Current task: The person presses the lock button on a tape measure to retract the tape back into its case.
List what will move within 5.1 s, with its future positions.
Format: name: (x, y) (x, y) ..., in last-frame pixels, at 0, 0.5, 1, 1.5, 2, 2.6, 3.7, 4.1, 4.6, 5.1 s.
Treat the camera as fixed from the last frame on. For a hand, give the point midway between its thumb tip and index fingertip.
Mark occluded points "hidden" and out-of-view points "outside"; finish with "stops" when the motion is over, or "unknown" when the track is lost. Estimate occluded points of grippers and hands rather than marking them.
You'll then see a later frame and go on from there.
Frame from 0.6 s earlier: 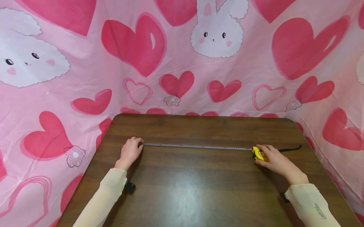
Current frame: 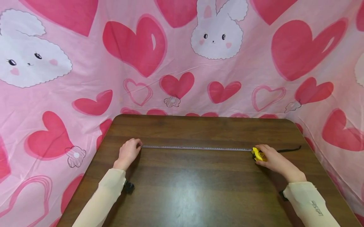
left hand: (140, 147) (138, 148) (136, 146) (136, 146) (138, 146) (137, 145) (140, 145) (142, 145) (144, 145) (147, 145)
right hand: (257, 157) (257, 160) (259, 161) (259, 162) (260, 164) (262, 165) (258, 157) (257, 157) (255, 155) (254, 155)

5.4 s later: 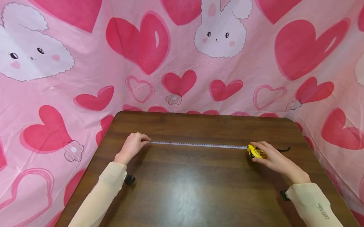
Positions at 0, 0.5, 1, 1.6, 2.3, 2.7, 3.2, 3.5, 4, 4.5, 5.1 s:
yellow tape measure: (256, 152) (254, 152) (251, 152) (248, 152) (245, 151) (243, 151) (241, 151) (239, 151) (236, 151) (233, 151) (230, 151)
left hand: (150, 143) (153, 143) (156, 143) (160, 143) (164, 143) (166, 144) (167, 144) (168, 144) (172, 144) (174, 144) (176, 145)
right hand: (253, 153) (251, 153) (248, 152) (247, 152) (243, 151) (241, 151) (238, 151) (236, 151) (234, 151) (231, 151) (227, 151)

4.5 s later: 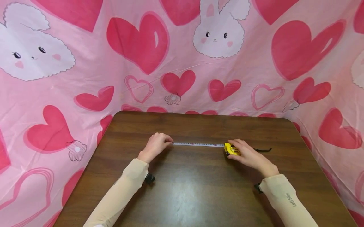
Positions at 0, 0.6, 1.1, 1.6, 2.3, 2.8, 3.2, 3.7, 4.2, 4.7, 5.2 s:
yellow tape measure: (231, 150) (228, 150) (226, 150) (224, 151) (222, 151) (220, 152) (218, 150) (217, 152) (214, 152) (213, 153) (211, 153)
left hand: (173, 144) (175, 144) (177, 144) (181, 145) (184, 146) (185, 146) (188, 146) (190, 147) (192, 147) (194, 148) (196, 149)
right hand: (229, 150) (226, 150) (224, 150) (222, 151) (219, 152) (217, 152) (215, 152) (214, 153) (211, 153) (210, 154) (208, 155)

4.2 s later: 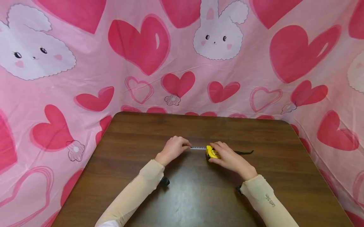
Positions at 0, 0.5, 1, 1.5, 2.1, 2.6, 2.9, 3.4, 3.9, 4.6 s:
yellow tape measure: (213, 153) (212, 153) (210, 154) (208, 155) (207, 155) (206, 156) (206, 155) (207, 157) (219, 154) (232, 149)
left hand: (191, 148) (193, 149) (195, 149) (197, 151) (199, 151) (200, 151) (201, 151) (202, 152) (186, 150) (161, 146)

